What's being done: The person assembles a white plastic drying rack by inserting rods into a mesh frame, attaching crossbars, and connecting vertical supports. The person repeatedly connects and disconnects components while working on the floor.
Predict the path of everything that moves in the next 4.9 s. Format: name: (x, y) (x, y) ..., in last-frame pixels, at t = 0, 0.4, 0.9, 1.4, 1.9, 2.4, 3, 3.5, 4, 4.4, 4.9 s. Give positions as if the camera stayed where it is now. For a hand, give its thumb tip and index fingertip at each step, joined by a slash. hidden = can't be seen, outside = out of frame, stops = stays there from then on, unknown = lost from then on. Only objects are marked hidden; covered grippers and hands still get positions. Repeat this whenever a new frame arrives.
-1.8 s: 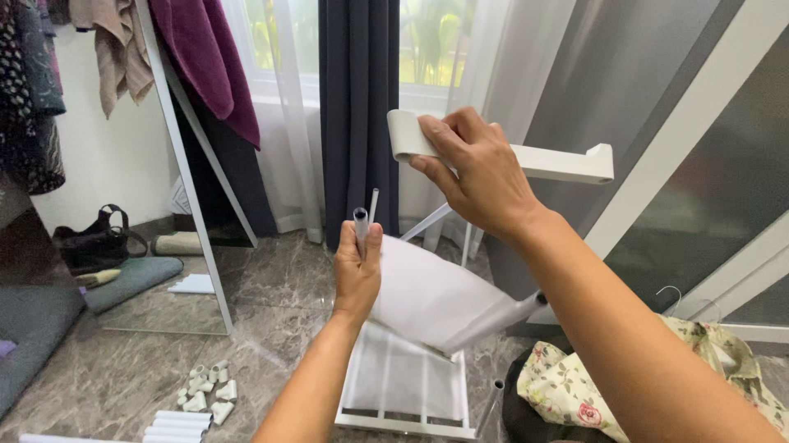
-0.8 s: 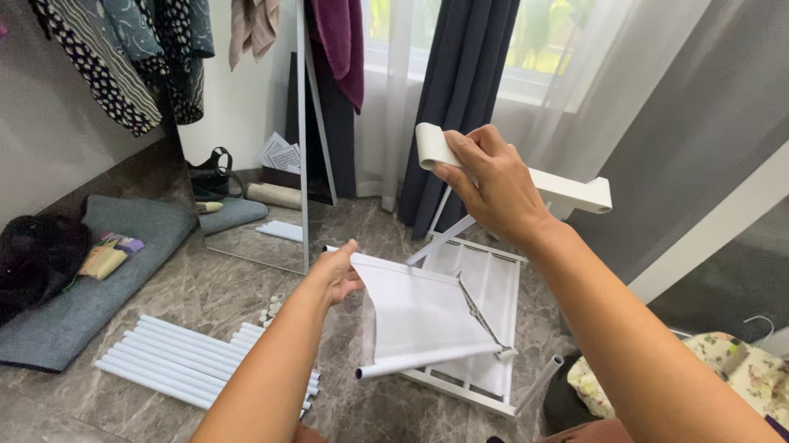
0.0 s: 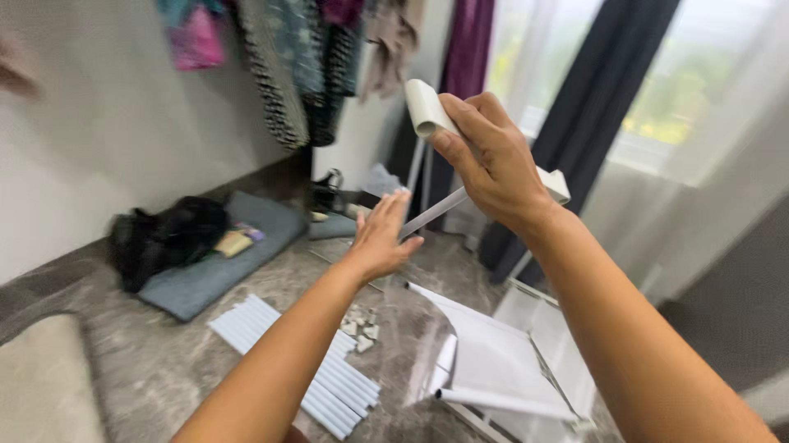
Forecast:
white plastic crossbar: (487, 141) (188, 121) (101, 216) (68, 294) (135, 293) (206, 296) (220, 299) (222, 299) (223, 300) (226, 302) (272, 287)
long white rod: (432, 213) (263, 205) (238, 264) (203, 316) (269, 313) (303, 347) (300, 352) (298, 354) (300, 355) hidden hidden
bunch of white rods: (296, 363) (296, 363) (296, 363) (296, 363) (296, 363) (296, 363) (296, 363) (296, 363) (296, 359) (291, 373) (282, 376)
left hand: (419, 241)/(406, 190) (280, 224)/(277, 225) (196, 248)/(192, 263) (104, 273)/(115, 271) (188, 284)/(179, 281) (243, 312)/(243, 315) (253, 319)/(255, 324) (256, 318)/(256, 325) (257, 319)/(257, 326) (259, 320)/(259, 329) (301, 309)/(306, 323)
right hand: (434, 135)/(435, 96) (290, 164)/(305, 152) (272, 299)/(275, 292) (246, 333)/(250, 351) (300, 342)/(293, 322) (319, 366)/(313, 354) (314, 372)/(307, 361) (311, 374)/(300, 364) (315, 374)/(302, 357) (314, 379)/(303, 361) (312, 343)/(315, 328)

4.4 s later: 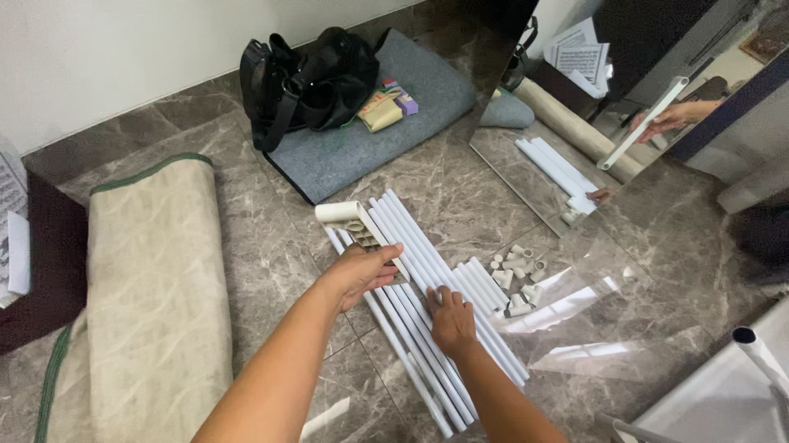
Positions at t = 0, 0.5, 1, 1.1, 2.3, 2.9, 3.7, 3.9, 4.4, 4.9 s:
white plastic crossbar: (372, 234) (460, 239) (577, 292) (554, 294) (461, 284) (305, 321) (261, 369) stops
long white rod: hidden hidden outside outside outside outside outside outside outside (624, 416)
long white rod: (764, 359) (764, 359) (764, 359) (764, 359) (764, 359) (764, 359) (764, 359) (764, 359) (764, 359) (781, 350)
bunch of white rods: (419, 310) (416, 328) (399, 312) (390, 313) (418, 291) (437, 306) stops
left hand: (401, 247)/(394, 250) (466, 255)/(461, 267) (462, 274)/(437, 267) (419, 286)/(392, 285) (410, 327)/(400, 305) (344, 330)/(345, 329) (365, 294)/(362, 288) (507, 257)/(506, 260) (716, 337)/(690, 335) (750, 324)/(729, 323)
right hand: (440, 317)/(430, 289) (464, 300)/(471, 277) (545, 336)/(555, 323) (534, 336)/(543, 318) (478, 331)/(482, 307) (346, 358)/(350, 329) (394, 304)/(388, 288) (522, 266)/(509, 250) outside outside

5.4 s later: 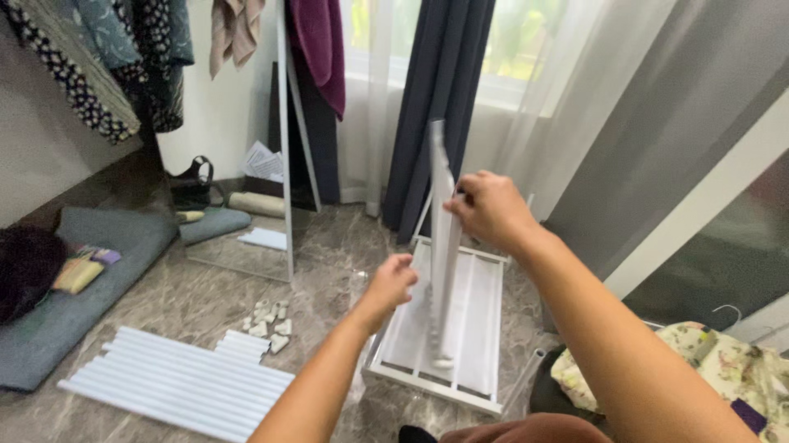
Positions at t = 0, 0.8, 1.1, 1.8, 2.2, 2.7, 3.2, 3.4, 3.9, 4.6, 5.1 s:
white plastic crossbar: (441, 345) (455, 268) (448, 228) (334, 116) (304, 186) (289, 188) (299, 199) (296, 199) (302, 202) (258, 276) (250, 273)
white fabric shelf panel: (441, 246) (410, 105) (308, 96) (313, 248) (313, 318) (315, 314) (328, 334) (327, 336) (335, 335) (350, 363) (341, 368)
long white rod: (444, 271) (359, 147) (236, 126) (237, 214) (240, 319) (254, 343) (263, 355) (262, 357) (271, 355) (295, 397) (290, 409)
long white rod: (399, 223) (490, 76) (391, 49) (379, 294) (378, 325) (377, 292) (397, 313) (396, 315) (400, 315) (386, 309) (372, 308)
left hand: (417, 273)/(413, 258) (407, 198)/(407, 187) (324, 188)/(334, 183) (251, 231)/(208, 212) (221, 223)/(215, 206) (203, 239)/(204, 230) (197, 234)/(217, 231) (195, 238)/(207, 232) (211, 240)/(196, 231) (288, 252)/(274, 235) (292, 238)/(253, 254)
right hand: (446, 201)/(460, 197) (518, 171)/(537, 169) (458, 216)/(445, 221) (358, 154)/(364, 123) (310, 217)/(300, 185) (383, 196)/(375, 182) (372, 190)/(360, 196) (370, 188)/(356, 196) (376, 181)/(363, 190) (306, 230)/(310, 236) (288, 225)/(303, 225)

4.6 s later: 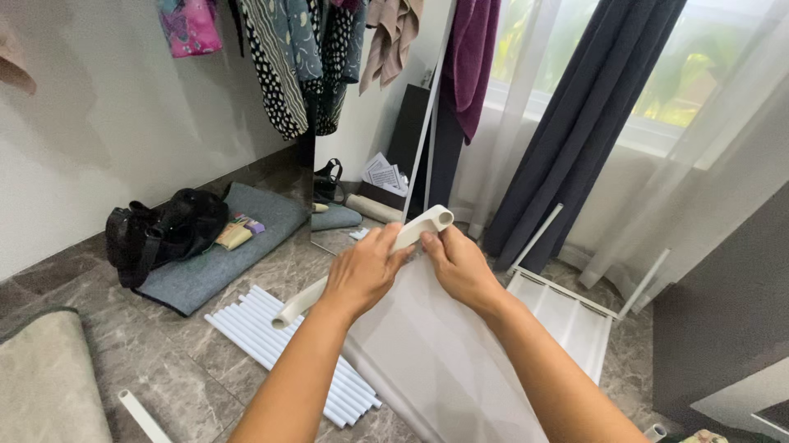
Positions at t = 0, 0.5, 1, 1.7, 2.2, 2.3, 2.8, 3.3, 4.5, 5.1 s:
white plastic crossbar: (360, 268) (349, 265) (342, 264) (283, 245) (269, 284) (255, 300) (186, 305) (130, 333) (313, 404) (311, 439)
white fabric shelf panel: (438, 363) (427, 366) (426, 360) (556, 300) (561, 285) (539, 278) (531, 280) (441, 157) (350, 119) (380, 105)
long white rod: (376, 381) (368, 392) (379, 392) (409, 349) (416, 340) (417, 341) (392, 346) (343, 272) (398, 270) (422, 289)
long white rod: (487, 320) (478, 315) (476, 316) (452, 227) (429, 235) (411, 237) (373, 234) (298, 200) (266, 236) (290, 252)
left hand: (409, 249)/(399, 233) (416, 237)/(380, 244) (396, 229)/(373, 242) (300, 222)/(292, 234) (364, 250)/(346, 202) (377, 253)/(371, 240) (308, 247)/(311, 238) (214, 253)/(218, 245) (271, 273)/(264, 259) (298, 286)/(294, 281)
right hand: (426, 234)/(425, 240) (414, 226)/(423, 229) (414, 235)/(412, 234) (476, 238)/(463, 227) (450, 239)/(432, 229) (436, 242)/(418, 234) (448, 233)/(434, 226) (461, 197)/(485, 169) (416, 153)/(416, 152) (447, 111)/(452, 110)

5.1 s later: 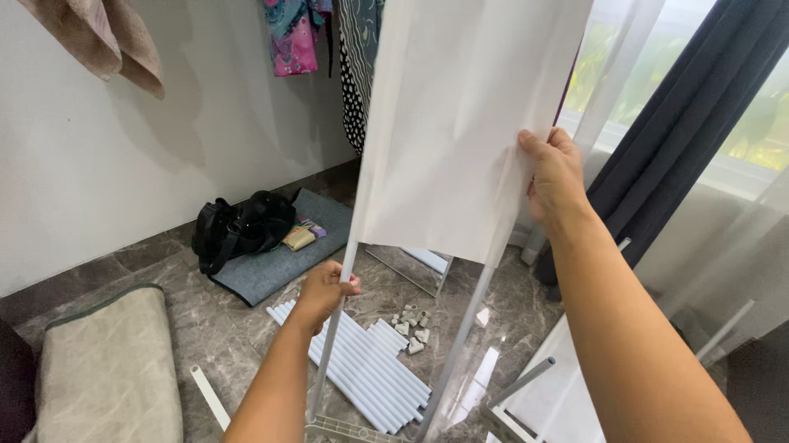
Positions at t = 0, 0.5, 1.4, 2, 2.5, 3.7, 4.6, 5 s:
white plastic crossbar: (357, 432) (218, 421) (365, 373) (380, 363) (375, 369) (368, 308) (341, 253) (326, 265)
white fabric shelf panel: (469, 123) (548, 108) (483, 332) (485, 335) (485, 329) (481, 321) stops
long white rod: (475, 302) (409, 361) (429, 282) (432, 287) (432, 291) (507, 165) (528, 183) (569, 193)
long white rod: (351, 252) (338, 274) (392, 210) (402, 229) (395, 238) (340, 125) (407, 119) (417, 130)
left hand: (356, 285)/(352, 280) (343, 281)/(346, 274) (396, 218)/(391, 212) (405, 236)/(400, 231) (402, 241)/(397, 238) (358, 232)/(275, 233) (373, 272)/(372, 278) (354, 287)/(353, 284)
right hand: (523, 132)/(526, 131) (574, 135)/(579, 133) (508, 279)/(516, 273) (475, 315)/(488, 309) (459, 380)/(468, 358) (500, 185)/(484, 198) (498, 199)/(479, 217) (566, 194)/(533, 213)

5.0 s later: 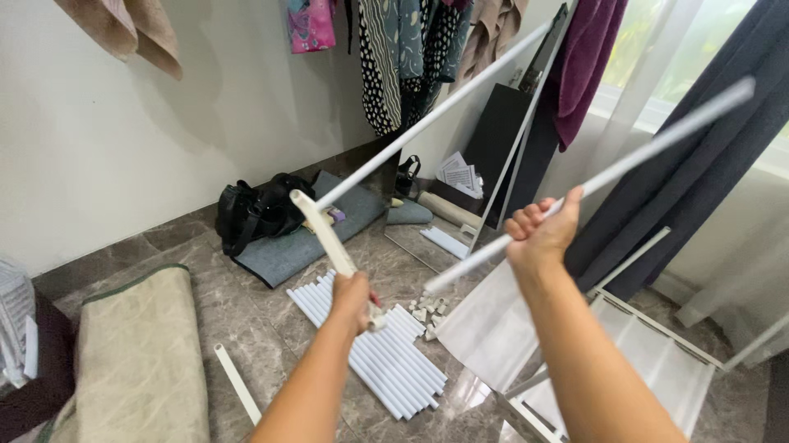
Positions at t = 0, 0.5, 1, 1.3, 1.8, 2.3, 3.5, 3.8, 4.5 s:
white plastic crossbar: (335, 253) (255, 277) (243, 369) (259, 380) (266, 385) (269, 383) (321, 342) (311, 352) (290, 354)
long white rod: (589, 187) (416, 208) (338, 309) (339, 353) (332, 360) (339, 359) hidden hidden hidden
long white rod: (432, 117) (311, 125) (246, 220) (270, 237) (286, 247) (291, 246) (446, 155) (452, 150) (284, 210)
left hand: (363, 276)/(362, 273) (295, 288)/(297, 291) (282, 367)/(282, 369) (291, 377)/(291, 383) (298, 385)/(299, 389) (301, 384)/(300, 387) (301, 284)/(305, 288) (304, 286)/(315, 296) (268, 297)/(275, 302)
right hand: (586, 189)/(549, 208) (417, 231)/(407, 234) (354, 336)/(357, 332) (347, 367)/(348, 358) (348, 376)/(344, 365) (348, 383)/(344, 378) (316, 233)/(326, 238) (325, 240)/(333, 238) (332, 313)/(336, 287)

